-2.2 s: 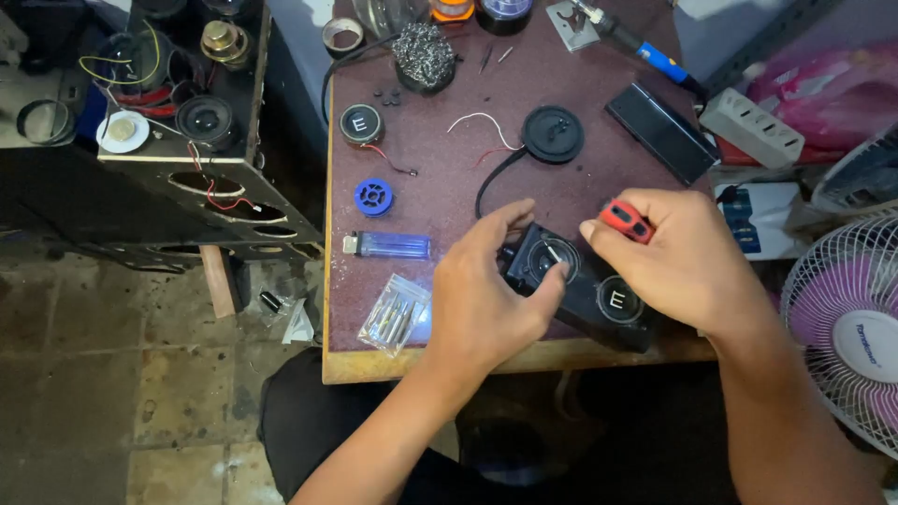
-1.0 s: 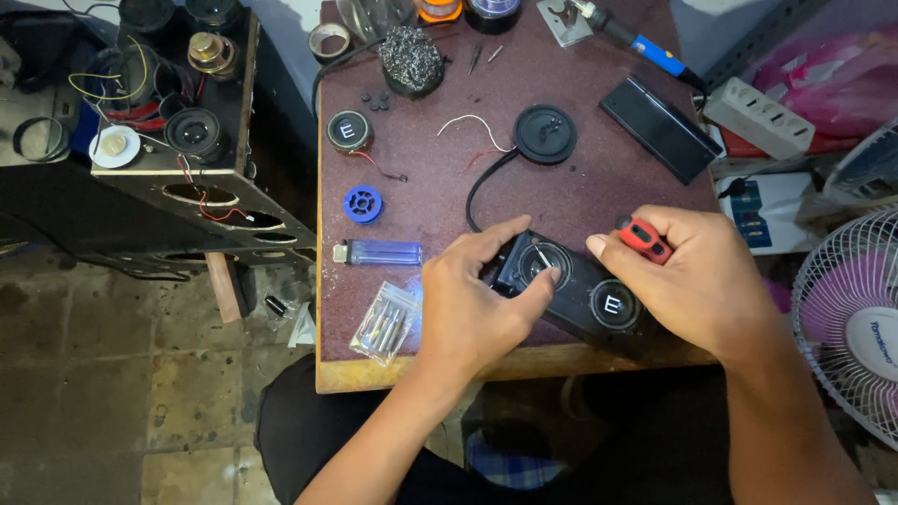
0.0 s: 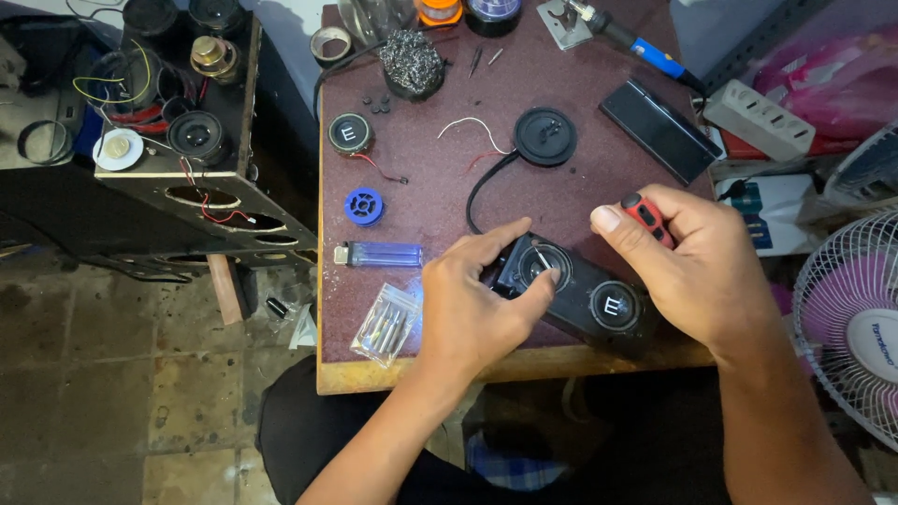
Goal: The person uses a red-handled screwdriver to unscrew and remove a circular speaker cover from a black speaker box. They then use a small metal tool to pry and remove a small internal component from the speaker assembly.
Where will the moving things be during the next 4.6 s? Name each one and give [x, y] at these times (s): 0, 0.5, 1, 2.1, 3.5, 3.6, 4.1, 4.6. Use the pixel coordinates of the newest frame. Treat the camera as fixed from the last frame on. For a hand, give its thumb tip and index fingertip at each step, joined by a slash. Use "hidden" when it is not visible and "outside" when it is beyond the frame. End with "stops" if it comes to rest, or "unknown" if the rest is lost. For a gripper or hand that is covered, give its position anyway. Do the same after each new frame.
red-handled screwdriver: [647, 219] [636, 205] [581, 207] [570, 216] [566, 210] [550, 223] [557, 212] [550, 227]
right hand: [601, 215]/[659, 258] [631, 191]/[596, 195] [561, 214]/[555, 177] [536, 231]/[566, 202] [528, 214]/[597, 215] [549, 208]/[576, 212] [540, 217]/[568, 208] [551, 211]/[588, 225]

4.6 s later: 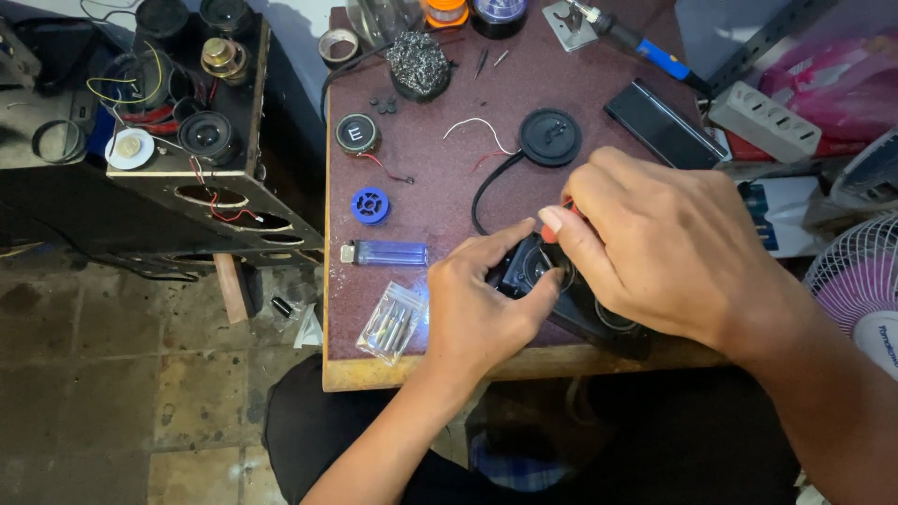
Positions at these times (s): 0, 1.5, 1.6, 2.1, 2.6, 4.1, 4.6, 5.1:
red-handled screwdriver: [556, 226] [563, 218] [565, 220] [573, 221] [573, 222] [692, 225] [763, 253] [675, 324]
black speaker box: [577, 297] [576, 300] [576, 300] [577, 300] [577, 299] [599, 299] [595, 296] [583, 292]
left hand: [555, 272]/[537, 222] [552, 274]/[542, 222] [552, 274]/[546, 223] [553, 273]/[537, 224] [552, 273]/[540, 225] [569, 268]/[577, 250] [509, 236]/[518, 229] [496, 243]/[508, 240]
right hand: [556, 210]/[593, 223] [547, 219]/[567, 216] [545, 221]/[570, 217] [553, 223]/[572, 218] [551, 224]/[573, 219] [697, 196]/[688, 215] [728, 267]/[710, 256] [608, 361]/[629, 280]

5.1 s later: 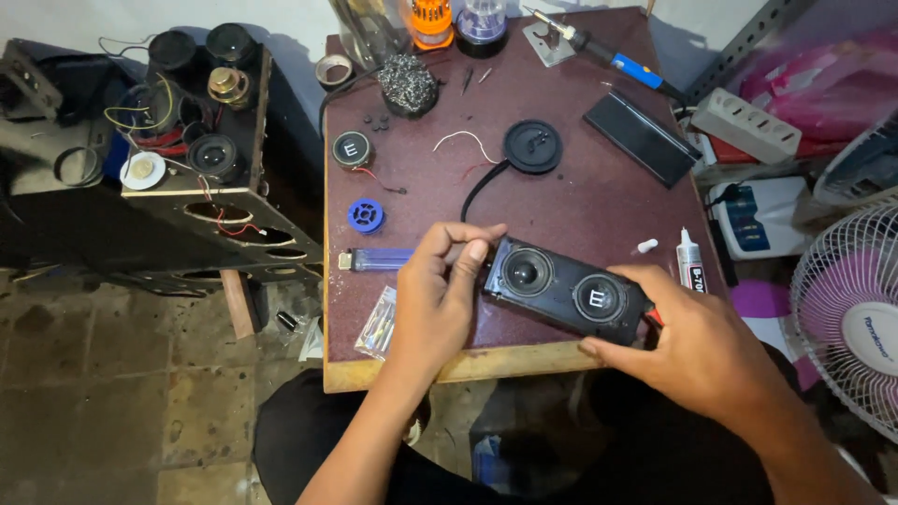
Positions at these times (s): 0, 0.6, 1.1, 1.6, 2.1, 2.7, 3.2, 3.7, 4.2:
red-handled screwdriver: [655, 317] [658, 320] [662, 318] [659, 315] [663, 296] [639, 247] [594, 216] [587, 226] [580, 236]
black speaker box: [564, 288] [554, 287] [555, 287] [552, 288] [555, 281] [542, 280] [532, 283] stops
left hand: [480, 244]/[491, 240] [442, 258]/[454, 253] [441, 269]/[453, 266] [435, 271]/[450, 268] [432, 274]/[445, 269] [404, 259]/[414, 254] [433, 264]/[442, 262] [495, 281]/[494, 271] [478, 262]/[477, 252]
right hand: [593, 354]/[611, 277] [587, 327]/[614, 255] [588, 325]/[615, 252] [587, 328]/[613, 251] [596, 326]/[606, 238] [611, 303]/[565, 234] [598, 275]/[530, 235] [593, 260]/[517, 201] [536, 283]/[545, 196]

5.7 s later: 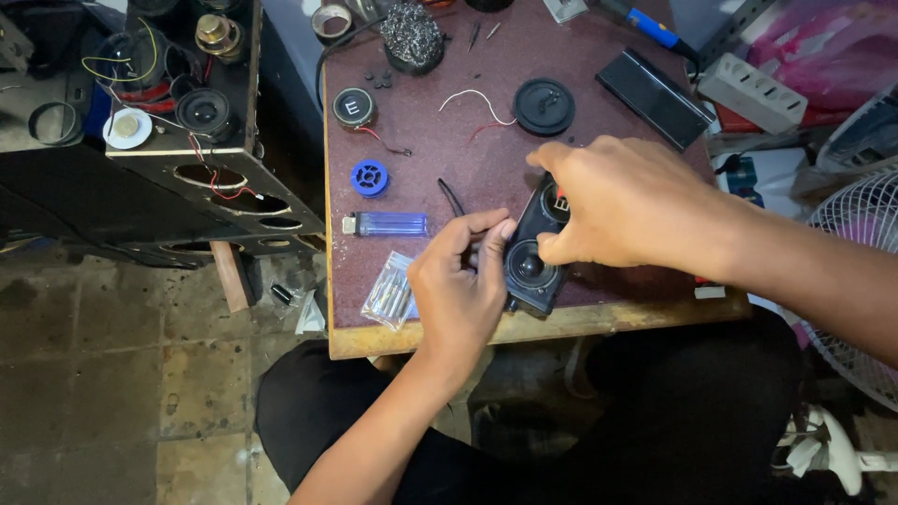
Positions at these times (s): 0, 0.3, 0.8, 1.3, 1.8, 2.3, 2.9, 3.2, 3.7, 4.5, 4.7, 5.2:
right hand: [542, 246]/[532, 153] [546, 245]/[535, 157] [548, 231]/[545, 163] [550, 230]/[543, 166] [548, 232]/[542, 170] [537, 239]/[556, 185] [548, 238]/[551, 177] [549, 237]/[550, 182] [549, 232]/[554, 193] [554, 231]/[542, 186] [551, 231]/[542, 188] [554, 236]/[555, 199]

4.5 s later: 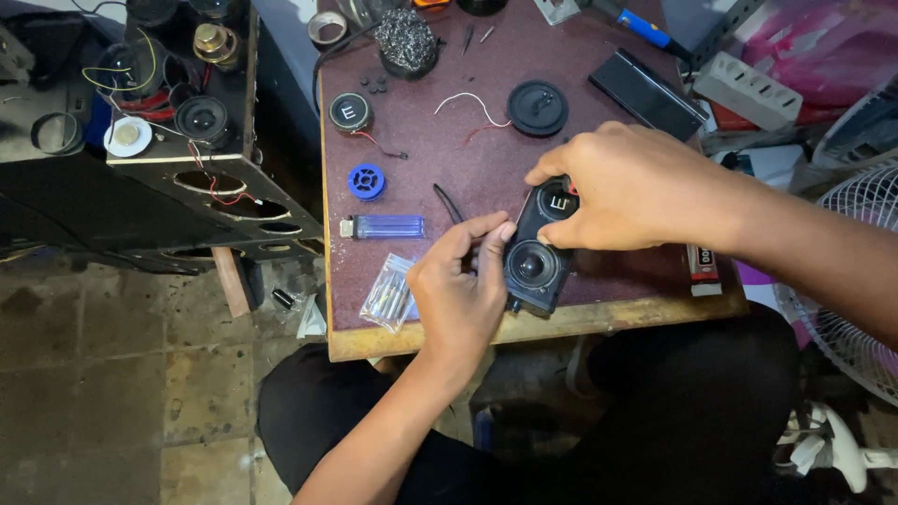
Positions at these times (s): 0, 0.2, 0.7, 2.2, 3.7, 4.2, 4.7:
small metal screwdriver bit: hidden hidden hidden hidden [495, 156] [465, 99] [464, 86]
left hand: [507, 222]/[504, 214] [506, 223]/[504, 215] [507, 225]/[504, 217] [507, 223]/[505, 215] [486, 168]/[479, 152] [503, 175]/[504, 158] [494, 165]/[499, 152]
right hand: [549, 231]/[537, 186] [546, 231]/[537, 188] [549, 236]/[550, 200] [554, 234]/[542, 200] [501, 177]/[511, 170] [483, 117]/[494, 116] outside

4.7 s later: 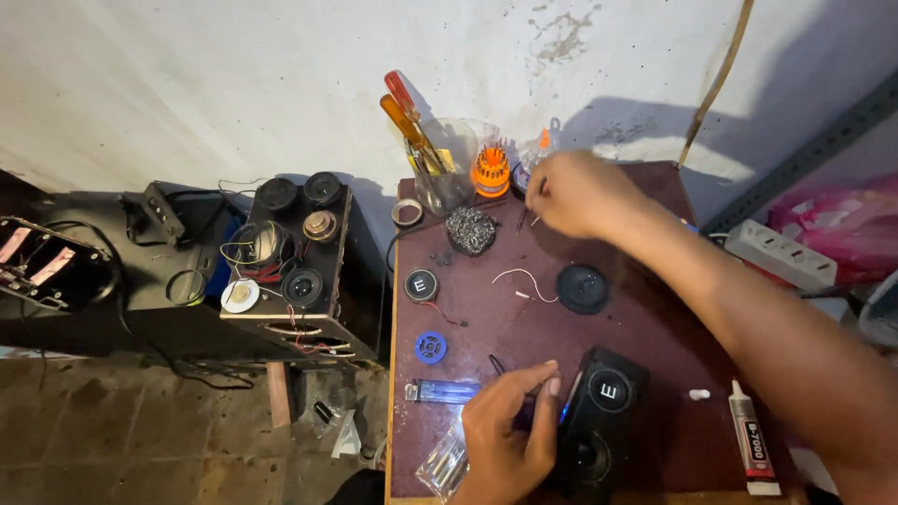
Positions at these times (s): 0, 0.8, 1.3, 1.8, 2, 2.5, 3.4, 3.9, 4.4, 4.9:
right hand: [543, 197]/[529, 211] [512, 140]/[511, 140] [529, 152]/[522, 155] [497, 157]/[509, 165] [509, 156]/[507, 165] [511, 159]/[509, 175] [492, 166]/[502, 180] [509, 166]/[495, 180] [516, 169]/[501, 187] [509, 169]/[503, 171]

